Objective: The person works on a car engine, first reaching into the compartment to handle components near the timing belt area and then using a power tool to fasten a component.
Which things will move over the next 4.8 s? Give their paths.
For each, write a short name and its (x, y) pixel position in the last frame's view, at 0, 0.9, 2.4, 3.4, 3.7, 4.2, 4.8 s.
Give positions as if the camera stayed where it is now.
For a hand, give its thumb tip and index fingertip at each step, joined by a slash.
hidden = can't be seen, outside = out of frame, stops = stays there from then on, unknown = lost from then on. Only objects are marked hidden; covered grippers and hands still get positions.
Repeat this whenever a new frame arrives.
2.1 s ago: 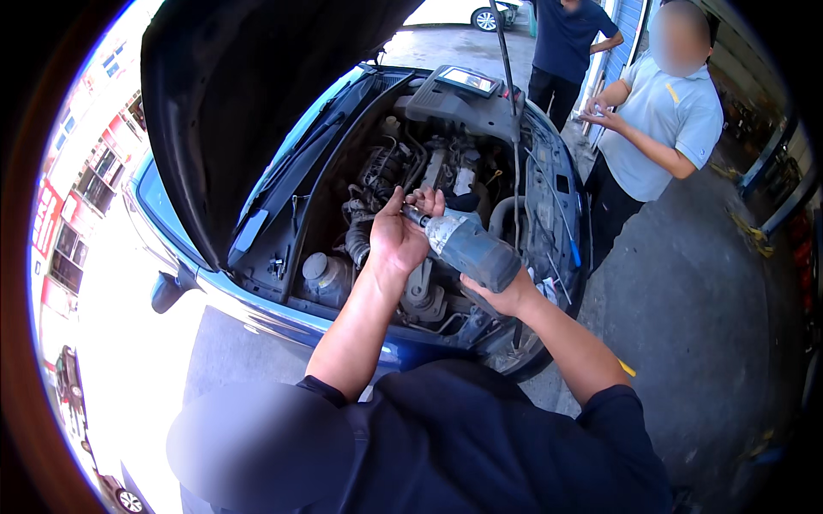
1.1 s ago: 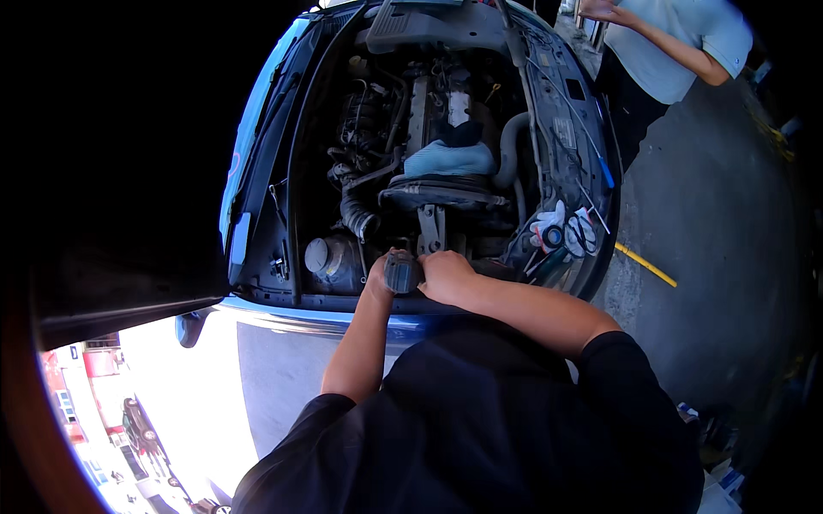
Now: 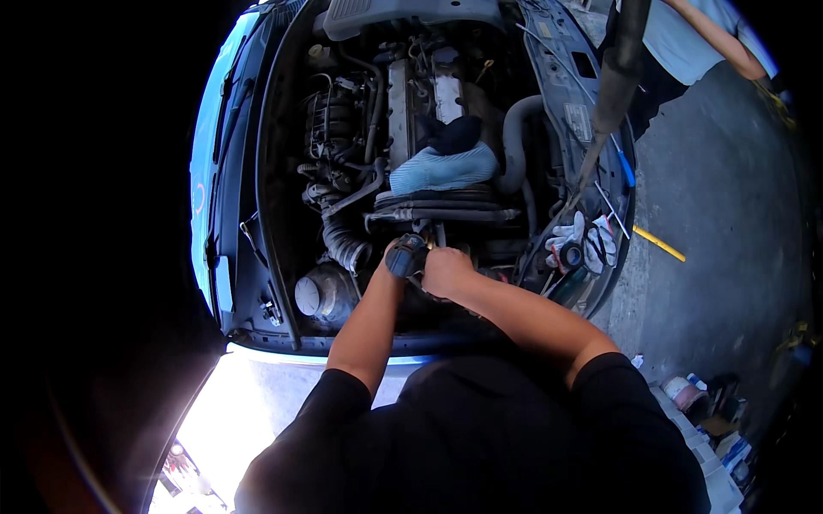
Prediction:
cordless impact wrench with socket: (408, 257) (394, 242) (395, 244) (407, 243) (408, 242) (412, 242) (431, 304)
left hand: (426, 255)/(427, 245) (415, 230)/(418, 221) (422, 229)/(419, 218) (434, 239)/(430, 226) (434, 238)/(430, 226) (435, 233)/(434, 222) (435, 275)/(441, 277)
right hand: (427, 278)/(435, 268) (392, 270)/(397, 271) (407, 272)/(419, 280) (420, 259)/(439, 268) (414, 259)/(441, 264) (414, 261)/(444, 269) (456, 310)/(457, 293)

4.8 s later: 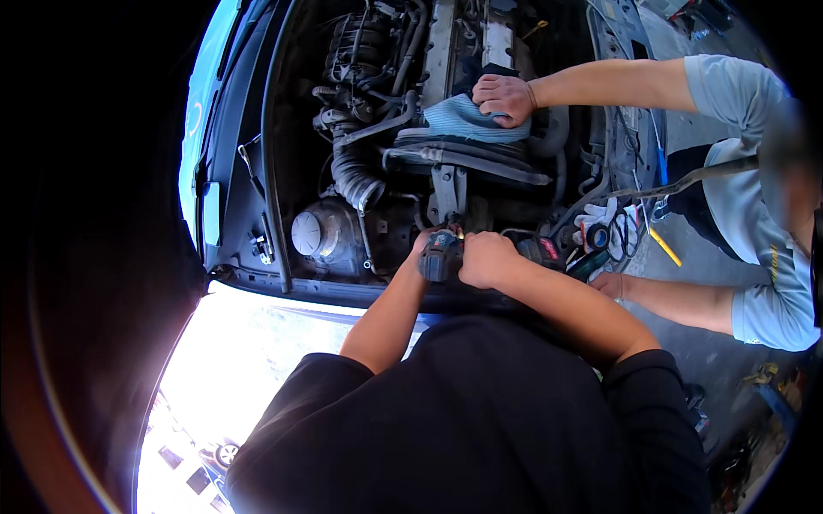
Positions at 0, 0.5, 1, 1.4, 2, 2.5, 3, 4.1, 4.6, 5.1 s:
cordless impact wrench with socket: (441, 257) (446, 247) (446, 228) (450, 234) (442, 232) (428, 193) (414, 191) (422, 182) (446, 214) (443, 203)
left hand: (446, 226)/(453, 230) (452, 224)/(462, 229) (465, 232)/(464, 227) (464, 239)/(463, 234) (462, 237)/(464, 226) (437, 193)/(441, 187) (438, 185)/(441, 175) (442, 192)/(445, 179) (438, 183)/(452, 185) (440, 176)/(457, 173)
right hand: (471, 269)/(473, 251) (467, 254)/(473, 242) (471, 230)/(475, 226) (475, 237)/(478, 226) (465, 235)/(471, 221) (446, 209)/(454, 199) (424, 211)/(444, 200) (429, 202)/(450, 184) (469, 224)/(474, 211) (470, 215)/(474, 204)

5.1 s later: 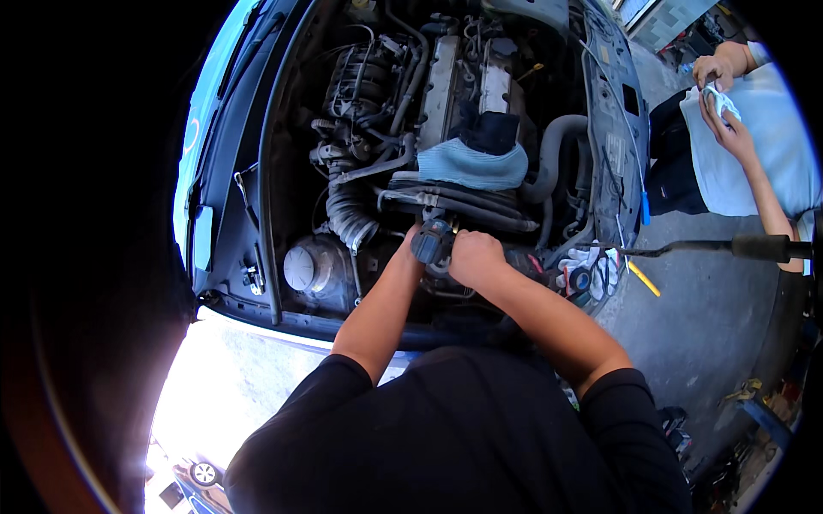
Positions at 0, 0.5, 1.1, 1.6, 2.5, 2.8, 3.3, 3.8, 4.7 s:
cordless impact wrench with socket: (433, 243) (437, 256) (455, 228) (453, 225) (419, 304) (474, 326) (505, 352) (471, 399) (539, 470)
left hand: (431, 215)/(447, 212) (440, 227)/(454, 222) (459, 208)/(469, 209) (463, 207)/(471, 209) (415, 244)/(428, 255) (461, 267)/(477, 285) (529, 343)/(514, 308) (501, 421)/(452, 365) (548, 474)/(556, 456)
right hand: (461, 258)/(465, 247) (466, 265)/(470, 254) (469, 247)/(479, 239) (466, 242)/(481, 233) (464, 343)/(471, 314) (505, 363)/(509, 332) (514, 357)/(525, 325) (481, 402)/(483, 369) (511, 475)/(535, 478)

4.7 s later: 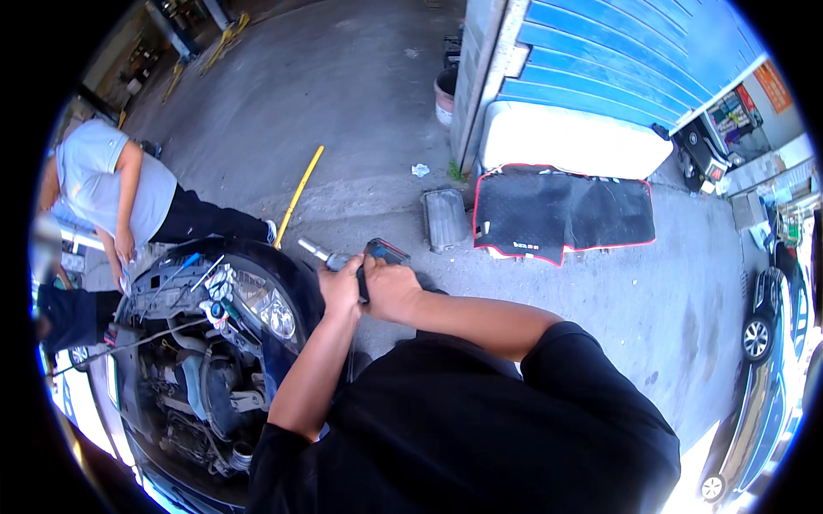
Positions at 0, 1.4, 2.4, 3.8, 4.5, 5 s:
cordless impact wrench with socket: (356, 270) (519, 215) hidden hidden hidden hidden
left hand: (360, 254)/(344, 254) (365, 349)/(362, 356) (401, 388)/(405, 391) (375, 419)/(381, 416) (288, 254)/(291, 260) (268, 162)/(269, 160)
right hand: (364, 306)/(373, 266) (520, 209)/(542, 220) (487, 169)/(495, 163) (428, 212)/(434, 200) (429, 148)/(432, 149) (426, 95)/(428, 98)

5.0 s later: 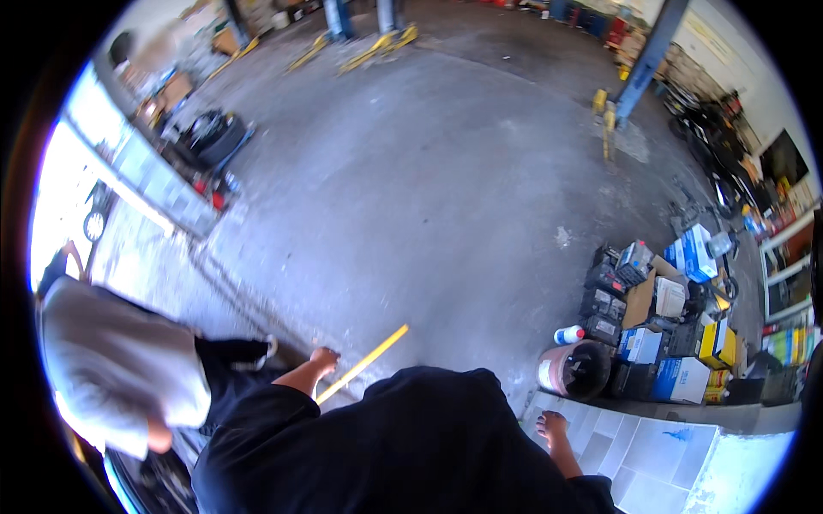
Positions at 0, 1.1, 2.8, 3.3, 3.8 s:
left hand: (337, 368)/(341, 360) (453, 165)/(451, 166) (562, 36)/(560, 38) (539, 39)/(537, 40) (566, 19)/(566, 20)
right hand: (543, 416)/(543, 416) (601, 189)/(596, 191) (605, 88)/(605, 90) (600, 23)/(600, 26) (609, 66)/(610, 69)

